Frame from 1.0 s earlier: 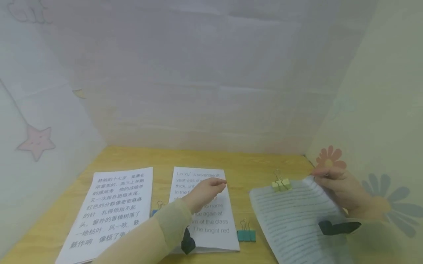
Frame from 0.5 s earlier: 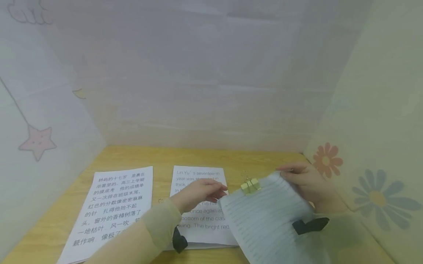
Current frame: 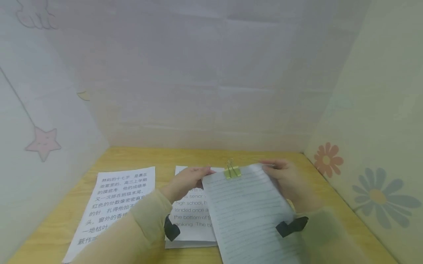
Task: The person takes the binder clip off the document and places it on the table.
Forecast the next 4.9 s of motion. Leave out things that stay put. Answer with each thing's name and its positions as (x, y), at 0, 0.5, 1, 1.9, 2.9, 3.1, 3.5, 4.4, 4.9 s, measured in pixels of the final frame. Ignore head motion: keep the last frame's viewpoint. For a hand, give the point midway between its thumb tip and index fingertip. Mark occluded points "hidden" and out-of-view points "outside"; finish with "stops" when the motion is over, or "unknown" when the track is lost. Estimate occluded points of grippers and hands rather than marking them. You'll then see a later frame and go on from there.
yellow binder clip: (233, 172) (219, 173) (215, 183) (218, 188) (219, 189) (219, 189) (218, 186) (213, 178) (216, 181)
white document with small print: (251, 219) (233, 220) (230, 225) (227, 231) (227, 232) (227, 232) (228, 234) (241, 230) (269, 222)
left hand: (220, 173) (220, 164) (221, 174) (226, 180) (228, 180) (228, 179) (226, 177) (220, 169) (224, 172)
right hand: (264, 166) (250, 171) (247, 179) (247, 188) (248, 190) (248, 190) (248, 191) (261, 190) (287, 183)

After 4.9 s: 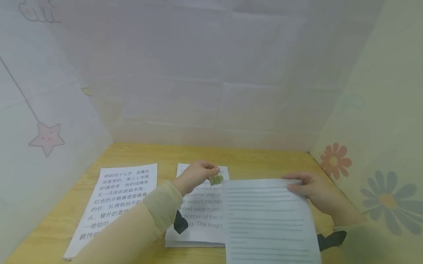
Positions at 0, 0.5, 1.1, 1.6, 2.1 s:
yellow binder clip: (216, 180) (222, 184) (225, 186) (241, 194) (248, 202)
white document with small print: (270, 224) (293, 220) (308, 216) (305, 213) hidden
left hand: (224, 171) (230, 175) (233, 178) (251, 187) (256, 193)
right hand: (290, 184) (308, 180) (326, 176) (329, 177) unknown

